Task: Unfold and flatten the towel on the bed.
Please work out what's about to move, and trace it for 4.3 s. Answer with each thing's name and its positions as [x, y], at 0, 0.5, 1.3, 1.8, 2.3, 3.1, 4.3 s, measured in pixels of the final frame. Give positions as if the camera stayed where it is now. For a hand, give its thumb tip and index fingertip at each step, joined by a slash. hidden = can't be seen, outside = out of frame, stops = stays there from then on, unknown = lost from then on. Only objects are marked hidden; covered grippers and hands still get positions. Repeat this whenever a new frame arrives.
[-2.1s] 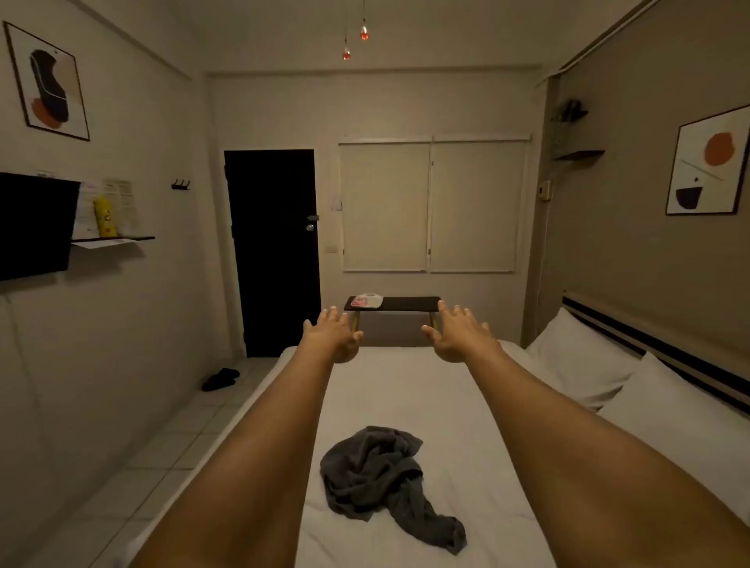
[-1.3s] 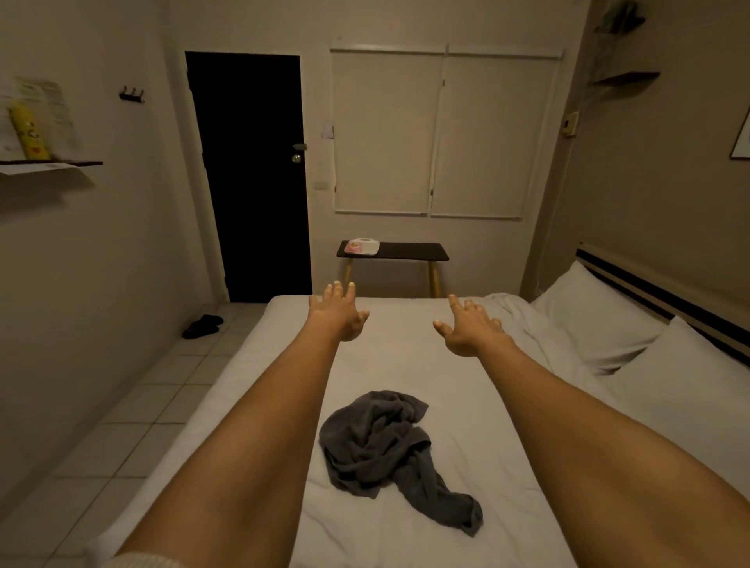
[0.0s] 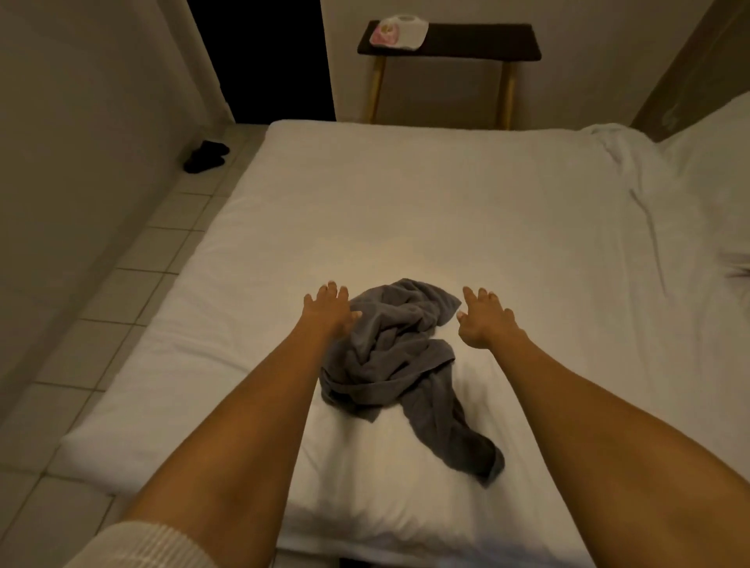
left hand: [360, 311]/[342, 284] [340, 368]/[330, 347] [340, 392]/[337, 369] [340, 391]/[337, 365] [340, 376]/[340, 355] [353, 364]/[352, 339] [348, 411]/[350, 400]
right hand: [458, 313]/[468, 285] [418, 367]/[427, 346] [407, 380]/[410, 357] [410, 383]/[411, 357] [425, 392]/[421, 382] [468, 357]/[474, 344] [501, 401]/[503, 382]

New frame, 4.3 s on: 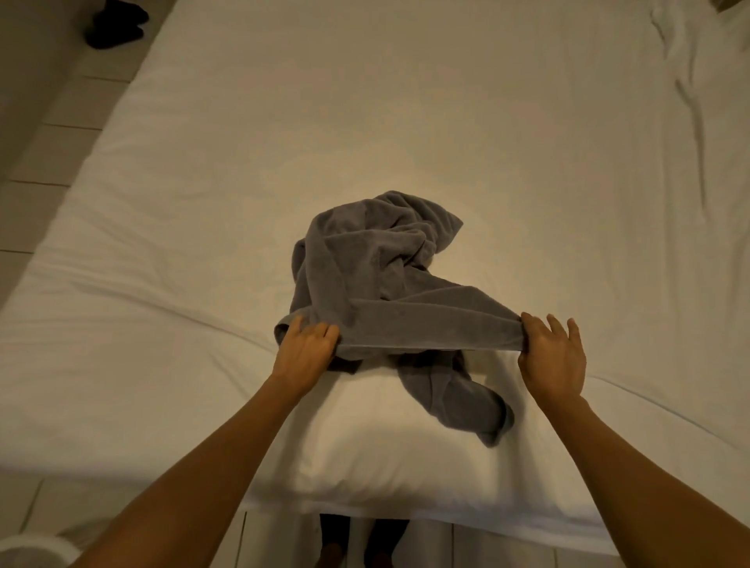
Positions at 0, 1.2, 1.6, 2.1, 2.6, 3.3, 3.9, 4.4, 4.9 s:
gray towel: [387, 299] [381, 298] [383, 299] [390, 298] [409, 296] [479, 257] [634, 565] [462, 386] outside
left hand: [321, 367]/[323, 353] [240, 302]/[218, 264] [232, 280]/[221, 238] [204, 282]/[195, 256] [275, 252]/[271, 231] outside unknown
right hand: [525, 350]/[528, 325] [513, 334]/[527, 335] [542, 329]/[554, 319] [567, 332]/[576, 326] [567, 306]/[577, 286] outside unknown

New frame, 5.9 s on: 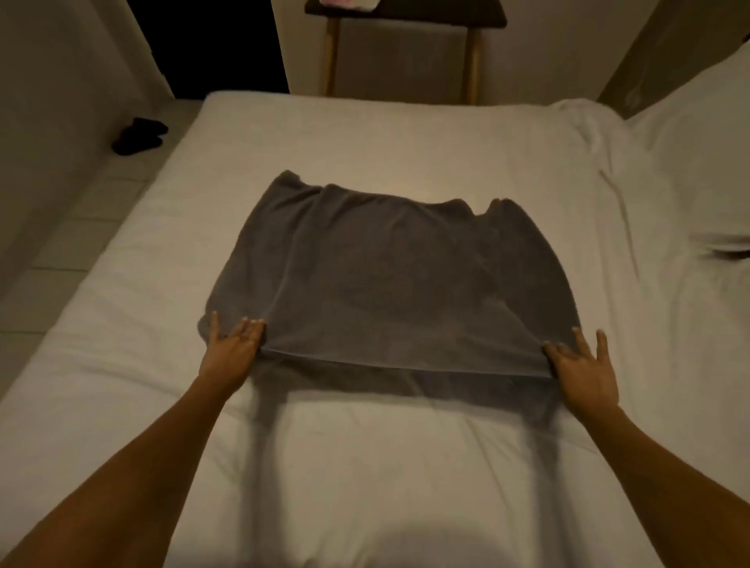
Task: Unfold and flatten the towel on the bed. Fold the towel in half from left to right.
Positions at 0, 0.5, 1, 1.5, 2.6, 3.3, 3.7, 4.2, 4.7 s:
gray towel: [393, 281] [394, 300] [395, 299] [393, 305] [387, 379] [365, 379] [365, 379] [365, 379] [390, 362]
left hand: [246, 342]/[258, 314] [277, 409]/[279, 379] [288, 395]/[287, 372] [261, 430]/[256, 401] outside/[265, 514] [363, 515]/[342, 493] [451, 472]/[441, 442] [527, 400]/[521, 370] [580, 388]/[583, 369]
right hand: [565, 367]/[552, 346] [500, 439]/[499, 406] [478, 438]/[481, 404] [498, 466]/[498, 428] outside/[485, 525] [458, 528]/[472, 506] [526, 491]/[542, 470] [579, 425]/[591, 414] [585, 432]/[580, 439]

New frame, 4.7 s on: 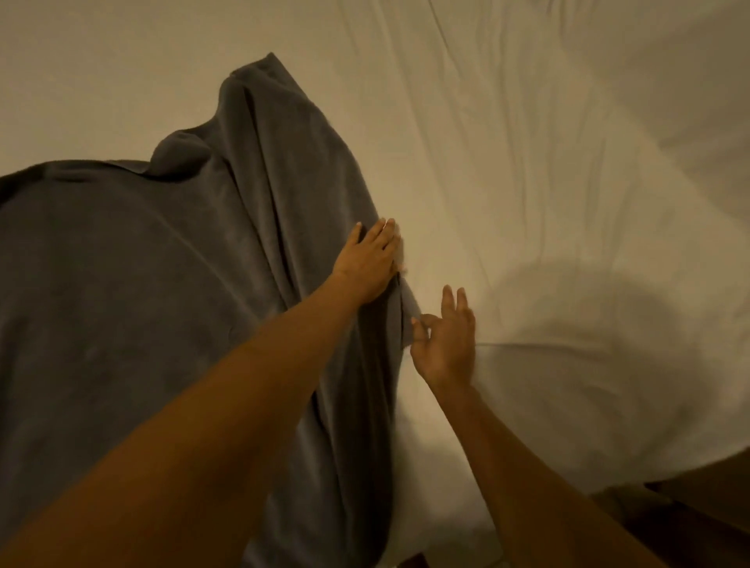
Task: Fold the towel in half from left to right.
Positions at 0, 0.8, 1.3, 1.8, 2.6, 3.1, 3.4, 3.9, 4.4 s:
gray towel: [152, 340] [183, 300] [172, 293] [191, 361] [205, 382] [261, 365] [277, 361] [309, 348] [348, 280]
left hand: [396, 260]/[398, 228] [413, 273]/[423, 257] [348, 228]/[360, 210] [325, 197]/[335, 177] [318, 230]/[340, 201] [384, 228]/[393, 211] [396, 232]/[412, 213] [413, 207]/[427, 184] [494, 192]/[503, 179]
right hand: [417, 319]/[418, 327] [462, 369]/[462, 372] [452, 374]/[454, 365] [435, 340]/[437, 347] [389, 327]/[392, 316] [537, 383]/[536, 396] [547, 384]/[552, 401] [565, 374]/[552, 384] [617, 370]/[607, 381]

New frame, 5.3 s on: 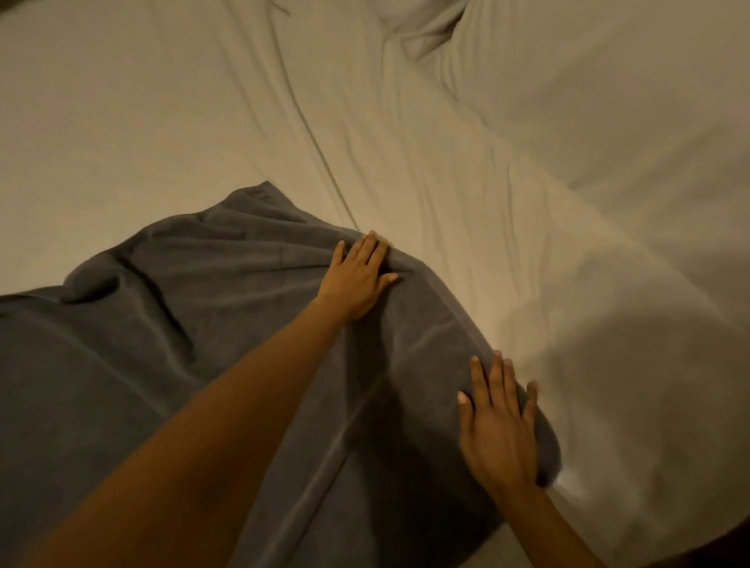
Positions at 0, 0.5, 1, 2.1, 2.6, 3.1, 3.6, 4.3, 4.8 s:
gray towel: [176, 392] [176, 392] [215, 363] [253, 332] [198, 442] stops
left hand: [395, 271]/[383, 236] [266, 193]/[253, 174] [258, 190]/[251, 185] [308, 173]/[284, 150] [293, 235]/[274, 209] [189, 407]/[168, 376] [40, 562]/[15, 524] outside outside
right hand: [464, 386]/[478, 367] [334, 222]/[335, 215] [314, 223]/[321, 226] [338, 169]/[342, 150] [323, 250]/[329, 221] [284, 385]/[292, 345] [160, 513]/[169, 458] outside outside

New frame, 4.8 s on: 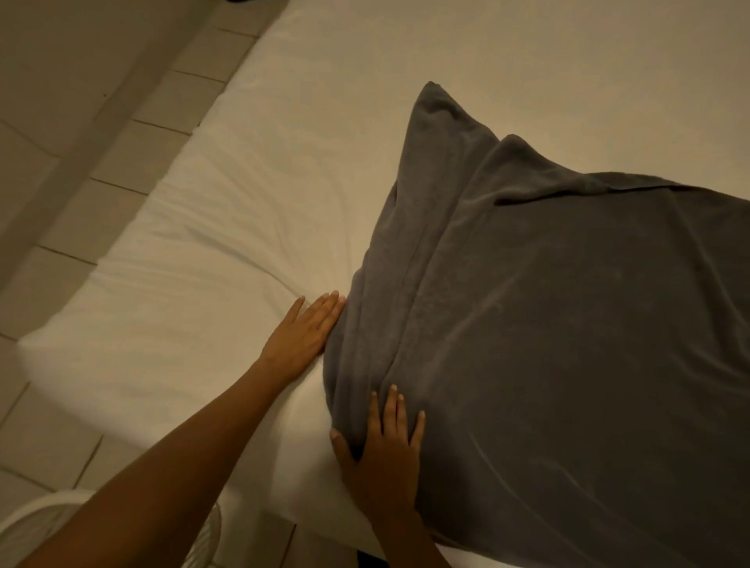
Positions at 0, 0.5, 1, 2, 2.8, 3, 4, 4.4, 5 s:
gray towel: [562, 351] [595, 367] [620, 359] [609, 339] [623, 354] [621, 367] [598, 349] [575, 327] [553, 326]
left hand: [333, 337]/[340, 296] [387, 292]/[395, 277] [485, 258]/[473, 245] [429, 234]/[422, 230] [434, 228]/[444, 202] [432, 233]/[449, 205] [380, 166]/[399, 152] [333, 192]/[352, 163] [277, 161]/[304, 146]
right hand: [334, 424]/[367, 415] [451, 413]/[463, 389] [545, 359]/[550, 357] [482, 298]/[510, 285] [516, 316]/[523, 299] [489, 338]/[499, 324] [452, 394]/[461, 369] [366, 407]/[376, 393] [260, 429]/[272, 414]

